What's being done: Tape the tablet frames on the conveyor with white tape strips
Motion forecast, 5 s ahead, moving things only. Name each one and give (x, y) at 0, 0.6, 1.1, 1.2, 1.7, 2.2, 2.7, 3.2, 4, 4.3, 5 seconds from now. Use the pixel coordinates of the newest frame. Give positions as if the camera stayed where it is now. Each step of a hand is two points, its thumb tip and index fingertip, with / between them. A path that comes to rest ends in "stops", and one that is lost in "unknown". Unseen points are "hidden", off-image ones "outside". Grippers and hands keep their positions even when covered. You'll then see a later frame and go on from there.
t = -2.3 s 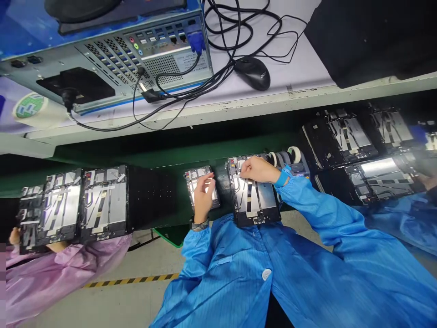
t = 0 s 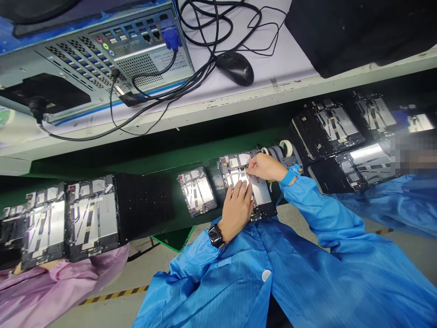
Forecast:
white tape strip: (241, 171) (241, 172) (236, 174) (239, 173) (237, 172) (232, 174) (243, 171) stops
left hand: (253, 200)/(255, 185) (253, 200)/(254, 184) (253, 200)/(252, 184) (253, 200)/(253, 184) (228, 183)/(226, 169) (226, 179)/(225, 165) (246, 198)/(248, 185) (254, 201)/(254, 185) (245, 196)/(242, 178) (243, 196)/(238, 178) (240, 197)/(238, 178)
right hand: (248, 171)/(252, 175) (248, 172)/(252, 176) (243, 173)/(245, 178) (246, 172)/(249, 176) (246, 170)/(249, 175) (241, 172)/(242, 177) (251, 171)/(251, 174) (251, 170)/(252, 175) (249, 168)/(262, 169) (299, 171)/(300, 179) (294, 178)/(295, 181)

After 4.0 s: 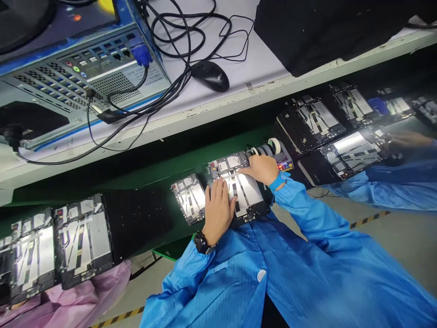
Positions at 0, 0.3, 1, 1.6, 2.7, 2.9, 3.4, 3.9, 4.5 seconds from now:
white tape strip: hidden (285, 172) (285, 175) (283, 175) (240, 125) (240, 126) (238, 128) (231, 139) (230, 141)
left hand: (236, 198)/(231, 181) (234, 199)/(227, 181) (232, 200)/(227, 181) (228, 195)/(227, 182) (244, 164)/(237, 153) stops
right hand: (238, 170)/(251, 169) (288, 167)/(290, 174) (286, 174)/(288, 177) (284, 173)/(290, 176) (243, 162)/(243, 127) (244, 160)/(244, 126) (245, 159)/(243, 130) (245, 161)/(233, 143) (245, 161)/(232, 143)

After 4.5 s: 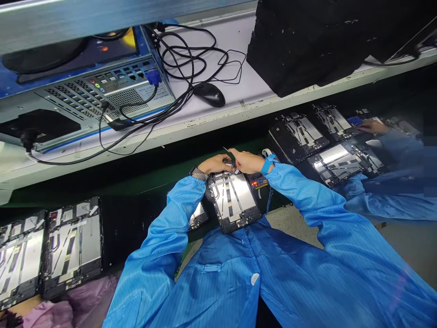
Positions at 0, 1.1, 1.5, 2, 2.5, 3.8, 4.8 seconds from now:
white tape strip: (225, 149) (225, 147) (244, 135) (225, 150) (197, 162) (209, 179) (208, 179)
left hand: (235, 171)/(233, 162) (234, 170)/(233, 162) (234, 171)/(232, 163) (217, 161)/(218, 152) (209, 180)/(205, 172) (210, 180)/(208, 169) (210, 182)/(213, 176)
right hand: (239, 168)/(227, 152) (237, 171)/(227, 151) (238, 165)/(243, 138) (229, 178)/(227, 152) (215, 174)/(200, 162) (223, 184)/(213, 180) (226, 177)/(213, 178)

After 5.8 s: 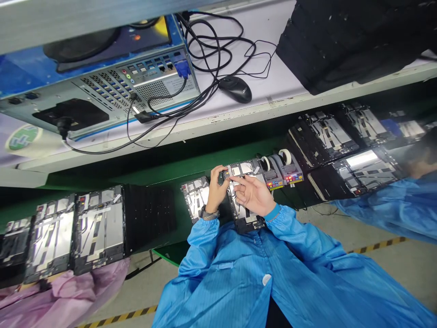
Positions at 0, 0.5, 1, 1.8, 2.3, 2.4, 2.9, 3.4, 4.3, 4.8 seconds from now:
white tape strip: (227, 176) (228, 176) (227, 176) (229, 170) (230, 173) (233, 167) (238, 177) (254, 161) (231, 172) (230, 177)
left hand: (227, 179)/(228, 170) (227, 179)/(229, 170) (227, 178)/(230, 172) (228, 178)/(230, 172) (229, 175)/(230, 172) (230, 175)/(231, 172) (227, 175)/(223, 168) (233, 206)/(227, 192) (232, 182)/(230, 175) (232, 182)/(230, 176)
right hand: (246, 176)/(232, 177) (248, 176)/(232, 176) (248, 175)/(232, 176) (242, 180)/(232, 173) (242, 182)/(232, 178) (245, 174)/(235, 171) (248, 180)/(240, 177) (258, 173)/(252, 165) (240, 175)/(235, 176) (237, 175)/(234, 178)

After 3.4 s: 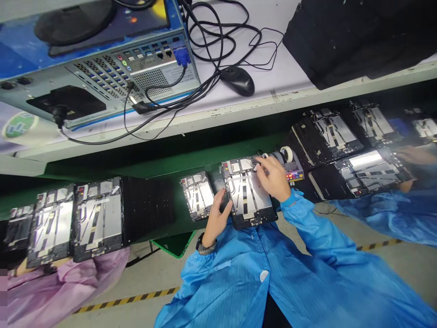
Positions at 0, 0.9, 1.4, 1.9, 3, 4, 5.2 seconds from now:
white tape strip: (254, 158) (230, 168) (229, 173) stops
left hand: (231, 202)/(226, 188) (231, 178)/(229, 171) (231, 178)/(229, 172) (231, 177)/(227, 172) stops
right hand: (258, 170)/(252, 162) (239, 171)/(234, 172) (237, 172)/(233, 175) (234, 168)/(229, 171) stops

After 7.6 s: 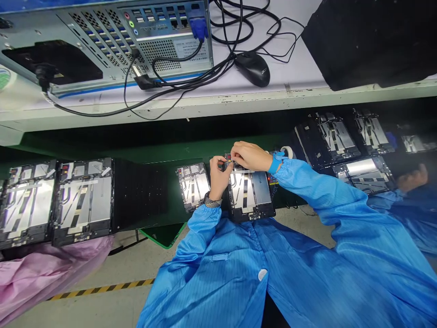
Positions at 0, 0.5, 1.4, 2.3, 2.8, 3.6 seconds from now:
right hand: (234, 156)/(234, 159) (235, 160)/(236, 165) (235, 157)/(235, 163) (235, 164)/(232, 167) (239, 166)/(233, 165) (236, 162)/(236, 164)

